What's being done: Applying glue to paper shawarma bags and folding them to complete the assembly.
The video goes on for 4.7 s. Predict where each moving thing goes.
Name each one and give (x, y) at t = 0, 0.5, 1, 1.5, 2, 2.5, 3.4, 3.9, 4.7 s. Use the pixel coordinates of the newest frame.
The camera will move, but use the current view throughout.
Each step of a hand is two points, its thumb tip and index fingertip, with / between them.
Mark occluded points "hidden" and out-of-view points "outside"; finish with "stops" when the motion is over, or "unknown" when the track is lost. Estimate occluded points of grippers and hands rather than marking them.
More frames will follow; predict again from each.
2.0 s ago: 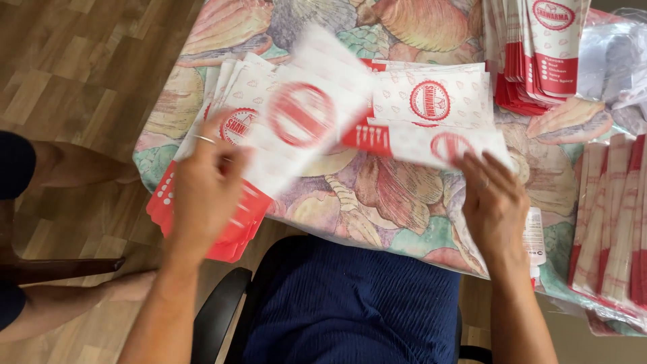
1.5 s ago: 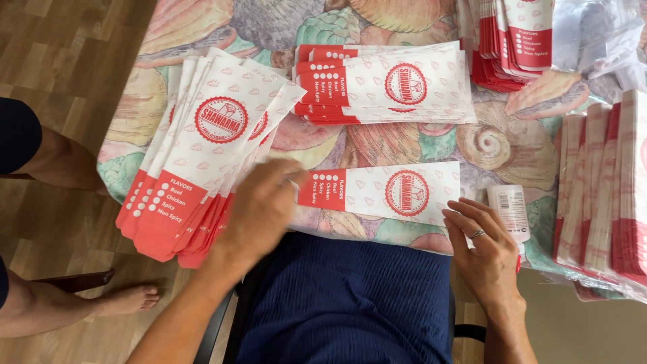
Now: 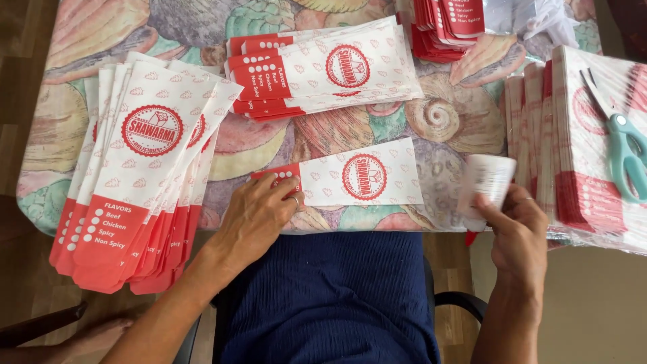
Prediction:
white glue bottle with red tip: (484, 190) (509, 210) (478, 208) (416, 204) (324, 199) (450, 190) (461, 199) stops
red and white shawarma paper bag: (339, 177) (341, 178) (342, 179) (338, 179) (305, 181) (307, 184) (323, 180) (327, 180) (315, 190)
left hand: (289, 198)/(291, 200) (303, 202)/(292, 199) (294, 181)/(291, 190) (296, 170)/(290, 174) (302, 168)/(295, 170) (298, 200)/(294, 207) (296, 204)/(299, 203) (309, 221)/(303, 205) (342, 193)/(325, 151)
right hand: (480, 199)/(487, 188) (517, 214)/(540, 217) (478, 209)/(503, 209) (418, 207)/(439, 198) (324, 203)/(345, 188) (462, 178)/(473, 178) (395, 202)/(390, 203) (388, 192)/(380, 188) (349, 201)/(363, 146)

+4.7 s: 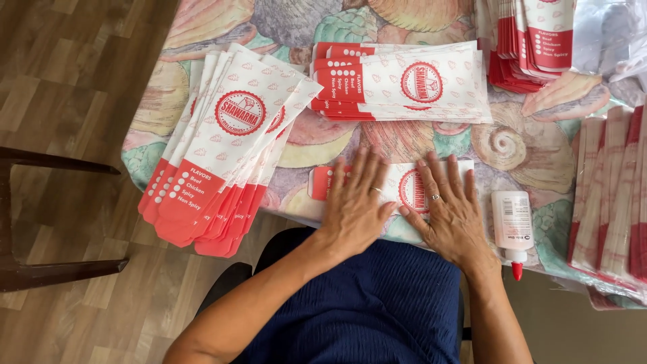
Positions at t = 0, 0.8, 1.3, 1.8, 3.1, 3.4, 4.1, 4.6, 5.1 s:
white glue bottle with red tip: (513, 226) (513, 226) (513, 226) (513, 226) (515, 229) (552, 237) (499, 235) (395, 212) (499, 211)
red and white shawarma paper bag: (393, 187) (386, 202) (204, 156) hidden (209, 148) stops
red and white shawarma paper bag: (399, 83) (399, 83) (383, 164) (401, 198) (389, 193) (396, 194) (396, 195) (404, 183) (398, 195)
left hand: (395, 201)/(386, 159) (373, 238)/(358, 190) (235, 122)/(241, 110) unknown
right hand: (400, 211)/(422, 160) (439, 115)/(440, 95) (440, 194)/(425, 170) (444, 225)/(444, 212) (512, 227)/(540, 220) (554, 243)/(572, 237) (494, 241)/(524, 241) (395, 220)/(421, 211) (505, 212)/(527, 202)

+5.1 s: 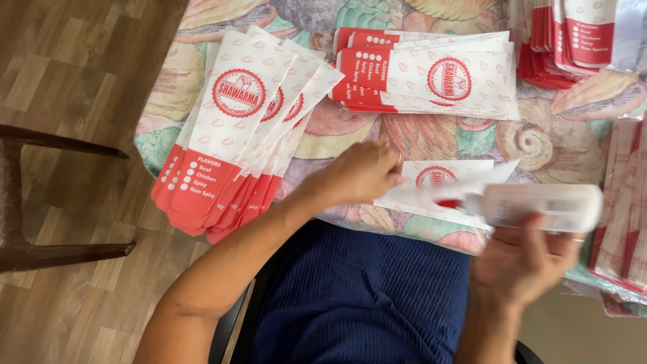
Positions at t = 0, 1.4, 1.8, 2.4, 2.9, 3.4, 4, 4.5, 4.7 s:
white glue bottle with red tip: (529, 206) (548, 218) (548, 218) (548, 218) (548, 218) (538, 213) (601, 234) (579, 238) (569, 230)
red and white shawarma paper bag: (417, 186) (409, 183) (408, 184) (399, 214) (230, 131) stops
red and white shawarma paper bag: (426, 78) (426, 78) (426, 78) (426, 78) (412, 179) (413, 181) (423, 187) stops
left hand: (400, 181)/(391, 178) (353, 196)/(368, 158) (398, 215)/(393, 161) (345, 207)/(352, 194) (210, 136)/(185, 113) (384, 202)/(387, 185) (384, 181)/(377, 185) (392, 173)/(381, 174) (393, 171)/(380, 173)
right hand: (533, 208)/(556, 199) (419, 208)/(431, 163) (431, 211)/(471, 160) (461, 111)/(458, 83) (449, 207)/(437, 194) (521, 218)/(567, 201) (579, 231)/(592, 215) (568, 242)/(602, 241) (557, 234)/(589, 233)

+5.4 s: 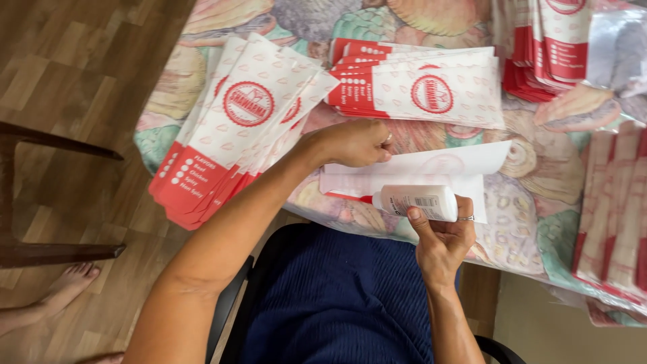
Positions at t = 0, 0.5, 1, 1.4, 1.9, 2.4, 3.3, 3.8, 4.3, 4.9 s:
white glue bottle with red tip: (413, 201) (502, 195) (531, 212) (539, 218) stops
red and white shawarma paper bag: (414, 180) (410, 182) (409, 181) (406, 182) (401, 181) (387, 220) (230, 134) stops
red and white shawarma paper bag: (411, 93) (411, 93) (411, 93) (411, 93) (411, 93) (411, 93) (426, 121) (428, 130) (418, 179) (411, 181)
left hand: (388, 158)/(378, 161) (392, 185)/(380, 176) (390, 196)/(397, 179) (384, 197)/(396, 166) (376, 220)/(331, 150) (385, 235)/(395, 226) (360, 157)/(368, 157) unknown
right hand: (412, 209)/(438, 198) (507, 201)/(524, 180) (529, 207)/(548, 189) (415, 192)/(429, 154) (436, 194)/(459, 157) (471, 138)/(470, 124) (447, 168)/(452, 152) (448, 156)/(444, 150) (447, 219)/(451, 209) (463, 215)/(459, 212)

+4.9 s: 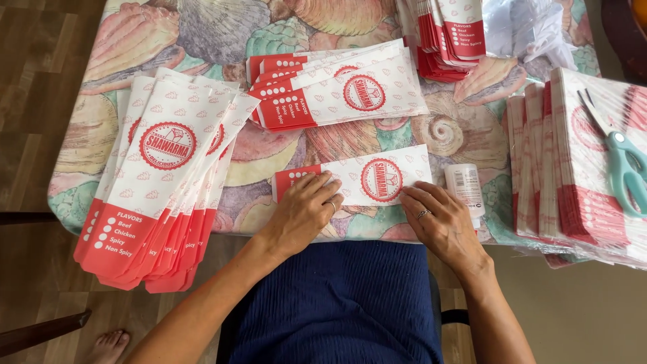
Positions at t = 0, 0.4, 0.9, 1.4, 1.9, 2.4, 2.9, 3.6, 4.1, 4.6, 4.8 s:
white glue bottle with red tip: (466, 193) (466, 193) (466, 193) (466, 193) (462, 196) (504, 211) (471, 215) (341, 209) (420, 189) (445, 201) (455, 206)
red and white shawarma paper bag: (354, 181) (360, 197) (350, 191) (341, 199) (338, 192) (341, 191) (347, 192) (351, 178) (346, 189) (339, 193) (340, 191)
left hand: (337, 205)/(339, 199) (337, 206)/(340, 203) (330, 215)/(336, 210) (322, 222)/(326, 215) (314, 216)/(323, 206) (315, 203)/(310, 212) (314, 187)/(309, 187) (313, 174)/(311, 178) (321, 187)/(322, 183) (336, 206)/(339, 178) (339, 208)/(338, 175)
right hand: (406, 204)/(401, 202) (420, 206)/(417, 201) (405, 216)/(403, 219) (391, 226)/(389, 225) (457, 204)/(494, 184) (503, 215)/(519, 208) (469, 219)/(489, 221) (341, 217)/(360, 203) (435, 186)/(442, 184) (426, 191)/(424, 170) (368, 205)/(370, 168)

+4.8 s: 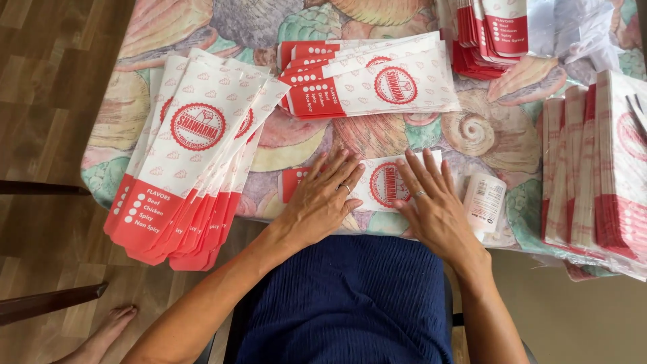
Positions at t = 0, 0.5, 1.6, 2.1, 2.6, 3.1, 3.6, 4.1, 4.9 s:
red and white shawarma paper bag: (366, 184) (366, 184) (366, 185) (364, 185) (368, 185) (364, 186) (358, 180) (355, 209) (187, 155)
red and white shawarma paper bag: (373, 91) (373, 91) (373, 91) (373, 91) (373, 91) (373, 91) (373, 91) (376, 94) (367, 191)
left hand: (363, 201)/(365, 168) (362, 198)/(364, 168) (357, 203)/(362, 163) (361, 211)/(360, 164) (363, 205)/(366, 166) (349, 200)/(331, 158) (339, 208)/(307, 152) (342, 232)/(357, 197) (285, 183)/(297, 169)
right hand: (394, 201)/(399, 162) (388, 203)/(393, 158) (397, 195)/(411, 152) (379, 213)/(388, 162) (395, 192)/(412, 151) (393, 192)/(413, 152) (407, 174)/(459, 142) (424, 118)/(397, 98) (481, 211)/(514, 192)

